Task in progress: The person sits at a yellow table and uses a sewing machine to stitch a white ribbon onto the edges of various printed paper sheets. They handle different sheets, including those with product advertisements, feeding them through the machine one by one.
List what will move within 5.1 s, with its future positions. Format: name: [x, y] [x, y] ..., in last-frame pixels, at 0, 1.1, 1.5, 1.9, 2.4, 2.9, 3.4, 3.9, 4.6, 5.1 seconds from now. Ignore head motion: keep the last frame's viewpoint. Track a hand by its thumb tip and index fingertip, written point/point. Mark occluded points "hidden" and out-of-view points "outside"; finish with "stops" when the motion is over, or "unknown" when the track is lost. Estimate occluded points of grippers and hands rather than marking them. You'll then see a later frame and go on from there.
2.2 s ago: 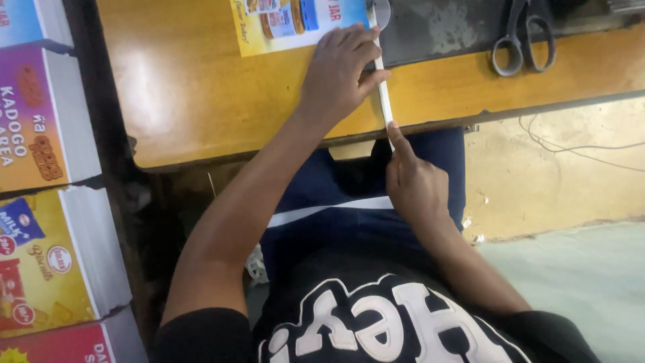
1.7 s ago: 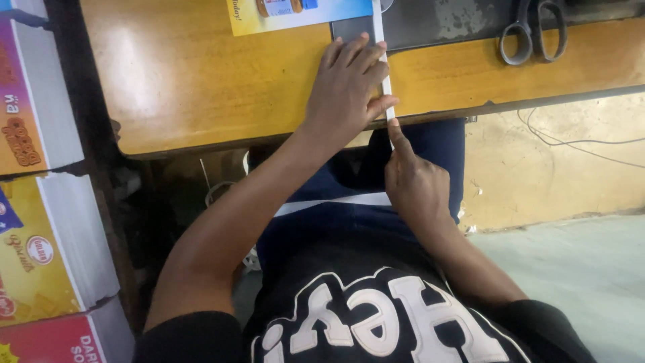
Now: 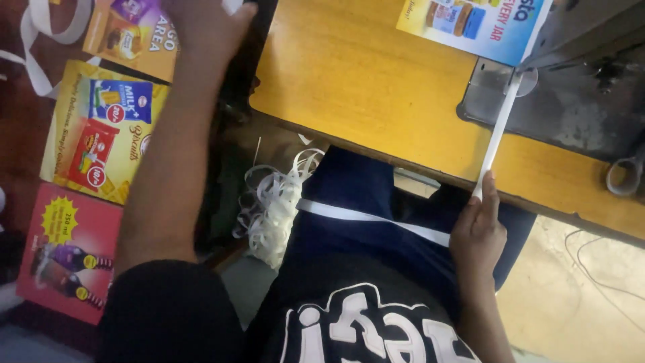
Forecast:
white ribbon: [494, 146] [509, 128] [496, 163] [497, 164] [490, 163] [484, 170] [482, 175] [481, 172] [490, 157] [496, 149]
purple and orange Kadogo advertisement sheet: [136, 32] [456, 138] [462, 140] [473, 125] [478, 124] [469, 115] [463, 114] [465, 110] [482, 85] [485, 74]
left hand: [246, 14]/outside [489, 147]/[486, 147] [490, 162]/[496, 144] [486, 150]/[501, 124] [487, 143]/[516, 118] [489, 167]/[499, 136] [483, 170]/[499, 136] [483, 170]/[497, 134] [496, 142]/[499, 122] [490, 150]/[496, 139]
right hand: [476, 202]/[488, 176] [478, 202]/[481, 179] [483, 203]/[491, 178] [484, 203]/[491, 177] [473, 207]/[487, 181] [466, 214]/[481, 186] [466, 220]/[480, 190] [466, 218]/[480, 188] [476, 199]/[492, 168] [486, 186]/[494, 158]

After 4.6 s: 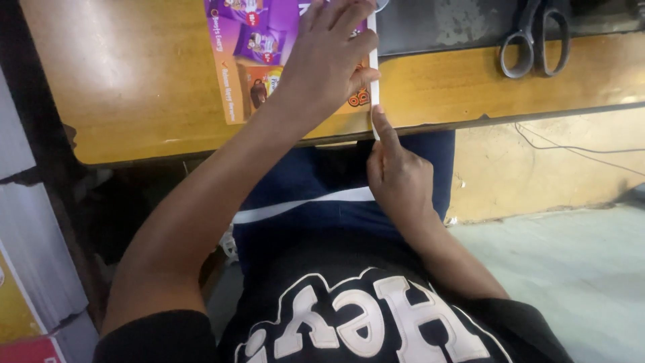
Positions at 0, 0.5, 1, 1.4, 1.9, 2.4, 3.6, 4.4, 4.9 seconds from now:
white ribbon: [375, 96] [376, 85] [373, 71] [369, 46] [370, 18] [381, 96] [378, 97] [381, 101] [372, 73]
purple and orange Kadogo advertisement sheet: [292, 40] [290, 25] [286, 2] outside outside outside [262, 20] [265, 12] [267, 7]
left hand: [377, 74]/[368, 51] [372, 88]/[372, 73] [356, 60]/[371, 49] [352, 24]/[365, 12] [354, 1]/outside [369, 43]/[379, 30] [384, 73]/[369, 65] [384, 82]/[373, 64] [374, 137]/[373, 122]
right hand: [380, 147]/[380, 110] [382, 132]/[378, 96] [381, 94]/[376, 53] [376, 65]/[373, 26] [375, 48]/[374, 8] [388, 139]/[388, 104] [388, 157]/[382, 114] [381, 154]/[385, 117] [383, 162]/[383, 136]

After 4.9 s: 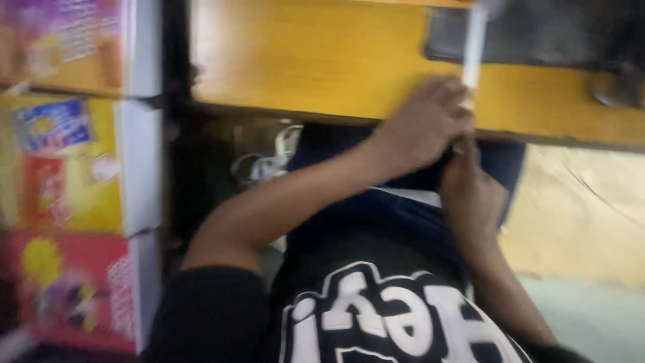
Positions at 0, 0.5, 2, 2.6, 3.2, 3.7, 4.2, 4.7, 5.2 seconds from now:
white ribbon: [471, 71] [467, 91] [465, 91] [469, 111] [467, 108] [465, 110] [464, 107] [462, 108] [466, 93]
yellow biscuit advertisement sheet: [58, 163] [58, 163] [364, 96] [389, 101] [390, 91] [389, 89] [388, 89] [388, 87] [392, 68]
left hand: [458, 128]/[460, 114] [156, 130]/[83, 112] [435, 88]/[440, 82] [457, 105]/[460, 88] [461, 89]/[465, 65] [462, 90]/[466, 65] [452, 93]/[476, 60] [466, 98]/[471, 65] [470, 79]/[474, 47]
right hand: [456, 158]/[462, 133] [457, 162]/[465, 128] [451, 161]/[462, 128] [473, 158]/[466, 131] [458, 156]/[465, 129] [458, 156]/[464, 129] [452, 161]/[462, 132] [454, 158]/[462, 129] [458, 141]/[468, 112]

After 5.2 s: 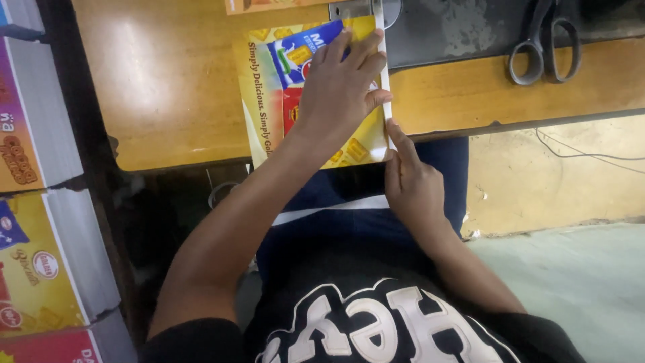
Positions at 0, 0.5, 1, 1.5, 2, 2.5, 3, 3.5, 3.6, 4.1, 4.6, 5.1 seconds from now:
white ribbon: [387, 106] [390, 109] [388, 117] [387, 119] [385, 90] [384, 75] [380, 59] [383, 77] [383, 78] [387, 109] [390, 89] [385, 164]
yellow biscuit advertisement sheet: [312, 94] [312, 77] [312, 75] [314, 77] [307, 51] [305, 31] [296, 23] [292, 23] [291, 24] [277, 34] [302, 2] [302, 2]
left hand: [389, 90]/[383, 59] [390, 72]/[384, 46] [393, 91]/[384, 62] [389, 127]/[386, 94] [385, 93]/[381, 70] [362, 83]/[385, 64] [365, 37]/[375, 24] [370, 57]/[387, 42] [374, 57]/[384, 50] [394, 81]/[381, 62] [377, 161]/[383, 137] [95, 358]/outside
right hand: [390, 155]/[393, 124] [393, 144]/[392, 114] [393, 169]/[393, 135] [398, 173]/[392, 140] [394, 142]/[389, 107] [393, 110]/[386, 72] [387, 76]/[384, 36] [391, 90]/[386, 62] [396, 115]/[389, 85] [400, 166]/[392, 131] [407, 161]/[405, 125] [389, 185]/[384, 150]

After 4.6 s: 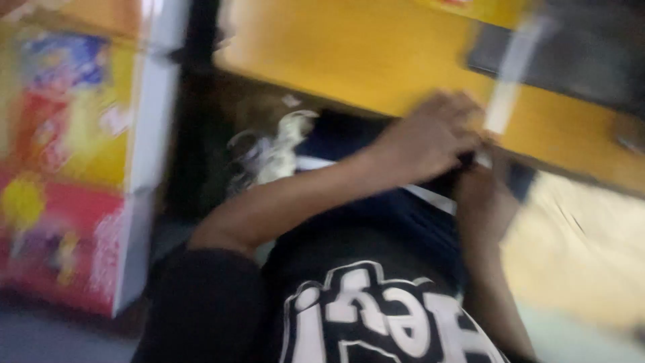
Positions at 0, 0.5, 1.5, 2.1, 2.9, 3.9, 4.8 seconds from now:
white ribbon: [502, 101] [470, 165] [494, 118] [485, 134] [493, 133] [488, 122] [492, 108]
red soy sauce advertisement sheet: [55, 245] [55, 245] [359, 68] [394, 100] [411, 97] [404, 98] [413, 71]
left hand: [455, 162]/[474, 141] [120, 226]/[27, 201] [444, 57]/[456, 41] [409, 189]/[453, 128] [464, 141]/[480, 114] [490, 127]/[500, 91] [494, 106]/[504, 65]
right hand: [477, 175]/[493, 141] [462, 186]/[476, 152] [462, 179]/[483, 147] [473, 173]/[488, 147] [478, 170]/[491, 144] [467, 178]/[482, 146] [475, 151]/[493, 122]

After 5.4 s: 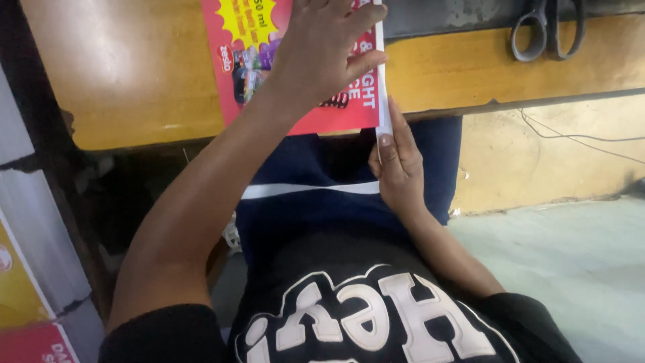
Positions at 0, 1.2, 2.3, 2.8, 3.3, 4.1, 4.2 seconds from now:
white ribbon: [383, 101] [379, 74] [379, 24] [377, 9] [382, 55] [384, 92] [384, 96]
red soy sauce advertisement sheet: [292, 52] [291, 37] outside outside outside [259, 7] [259, 7]
left hand: [387, 54]/[378, 19] [382, 81]/[376, 39] [355, 23]/[375, 6] outside [374, 19]/[381, 11] [399, 71]/[373, 42] [401, 74]/[375, 38]
right hand: [385, 135]/[390, 100] [387, 138]/[383, 103] [385, 61]/[382, 16] [385, 38]/outside [393, 100]/[387, 66] [395, 153]/[385, 112] [393, 153]/[385, 112]

